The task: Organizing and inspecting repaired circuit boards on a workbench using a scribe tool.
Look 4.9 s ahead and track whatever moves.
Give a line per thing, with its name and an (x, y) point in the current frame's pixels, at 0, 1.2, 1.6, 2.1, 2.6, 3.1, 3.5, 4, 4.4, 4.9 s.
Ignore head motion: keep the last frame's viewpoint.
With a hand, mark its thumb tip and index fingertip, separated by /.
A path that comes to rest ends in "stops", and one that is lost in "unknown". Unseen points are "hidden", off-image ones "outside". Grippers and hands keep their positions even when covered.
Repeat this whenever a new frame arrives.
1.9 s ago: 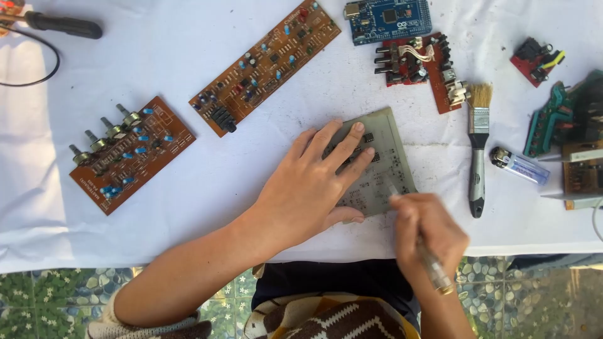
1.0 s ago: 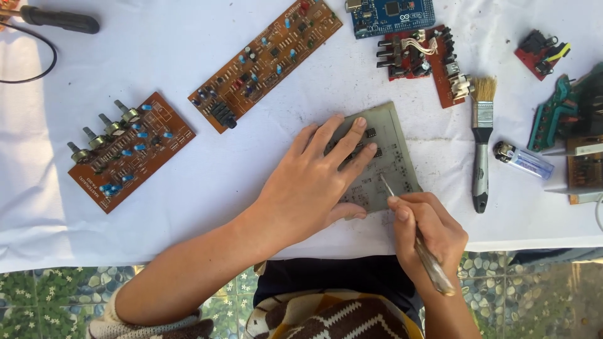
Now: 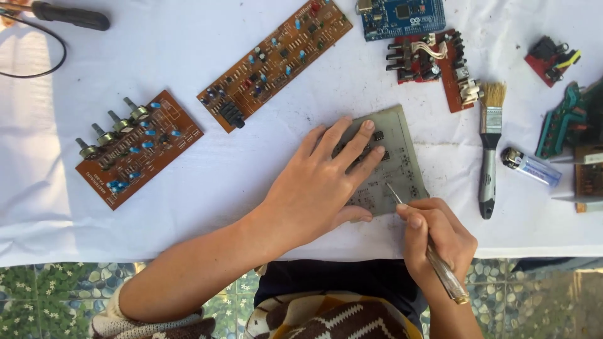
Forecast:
clear-handled screwdriver-like scribe tool: (428, 247) (423, 247) (421, 249) (423, 244) (421, 247) (416, 249) (415, 255) (414, 249) (419, 248) (419, 255)
right hand: (415, 214)/(401, 210) (414, 210)/(398, 209) (410, 207)/(395, 208) (412, 208)/(396, 204) (407, 215)/(397, 212) (404, 217)/(394, 214) (403, 222)/(393, 216) (404, 215)/(392, 209) (406, 218)/(394, 210) (409, 221)/(397, 216)

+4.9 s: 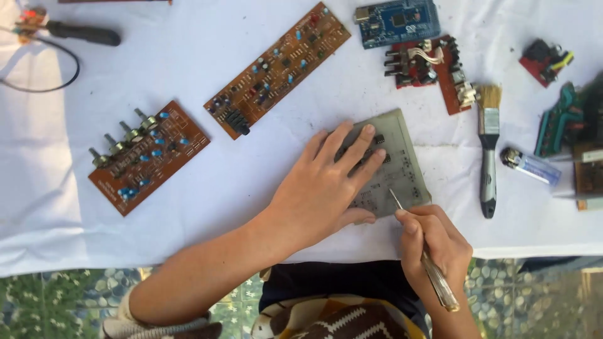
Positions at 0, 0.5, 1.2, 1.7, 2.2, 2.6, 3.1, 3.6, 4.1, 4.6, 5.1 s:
clear-handled screwdriver-like scribe tool: (422, 252) (420, 247) (424, 245) (417, 243) (421, 255) (417, 248) (417, 253) (416, 252) (418, 249) (417, 249) (444, 239)
right hand: (411, 219)/(400, 216) (409, 213)/(396, 212) (410, 206)/(398, 209) (406, 209)/(394, 210) (409, 222)/(398, 218) (406, 216)/(395, 214) (404, 222)/(395, 216) (403, 222)/(395, 219) (405, 211)/(396, 217) (406, 215)/(396, 217) (425, 200)/(404, 204)

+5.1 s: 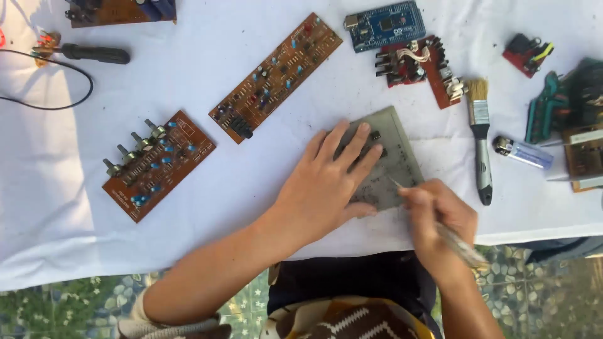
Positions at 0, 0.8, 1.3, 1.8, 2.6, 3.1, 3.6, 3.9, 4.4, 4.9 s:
clear-handled screwdriver-like scribe tool: (438, 226) (409, 115) (389, 117) (392, 116) (398, 114) (399, 114) (397, 115) (388, 111) (396, 114) (421, 115)
right hand: (418, 190)/(399, 196) (422, 77)/(400, 105) (390, 90)/(377, 112) (402, 84)/(388, 129) (409, 83)/(393, 105) (408, 86)/(393, 106) (402, 86)/(387, 110) (384, 83)/(377, 131) (403, 88)/(388, 112) (442, 94)/(424, 110)

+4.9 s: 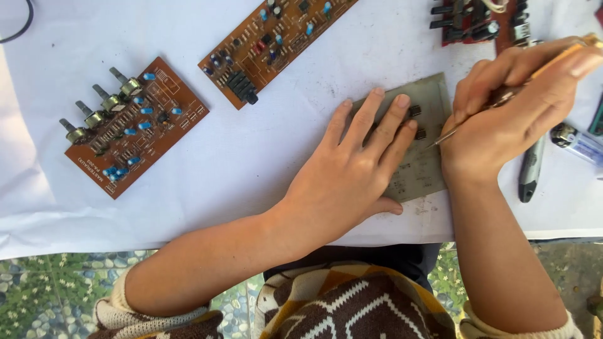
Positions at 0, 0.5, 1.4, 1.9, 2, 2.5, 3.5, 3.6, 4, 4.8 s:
clear-handled screwdriver-like scribe tool: (507, 96) (508, 213) (451, 228) (452, 228) (448, 223) (448, 224) (450, 224) (457, 234) (452, 229) (450, 230)
right hand: (571, 72)/(504, 85) (558, 247)/(489, 187) (438, 201)/(429, 188) (439, 203)/(429, 189) (435, 199)/(426, 183) (435, 198)/(427, 184) (438, 198)/(427, 185) (445, 210)/(436, 196) (440, 202)/(430, 189) (434, 206)/(425, 190)

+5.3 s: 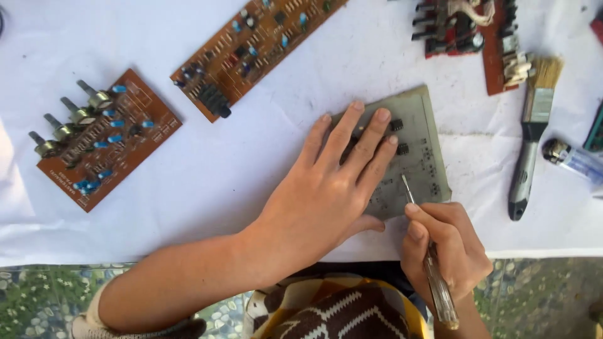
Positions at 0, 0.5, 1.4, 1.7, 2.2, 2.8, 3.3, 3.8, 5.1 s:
clear-handled screwdriver-like scribe tool: (428, 251) (433, 256) (430, 259) (430, 262) (424, 255) (436, 257) (441, 255) (451, 260) (438, 253)
right hand: (413, 225)/(407, 206) (420, 232)/(413, 214) (414, 233)/(407, 213) (416, 233)/(408, 214) (415, 224)/(406, 208) (425, 225)/(414, 216) (429, 225)/(420, 212) (439, 228)/(427, 214) (426, 222)/(417, 209)

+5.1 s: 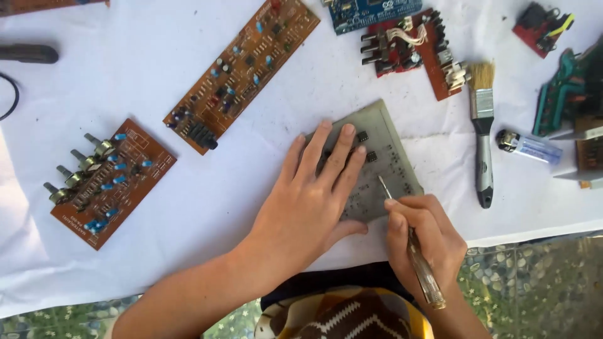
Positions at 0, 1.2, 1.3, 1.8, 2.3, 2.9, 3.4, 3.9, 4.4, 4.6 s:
right hand: (396, 215)/(389, 206) (393, 220)/(388, 211) (393, 222)/(388, 210) (393, 223)/(387, 209) (384, 217)/(380, 207) (386, 206)/(381, 209) (393, 222)/(386, 211) (396, 217)/(392, 210) (393, 209)/(386, 208) (391, 218)/(386, 214)

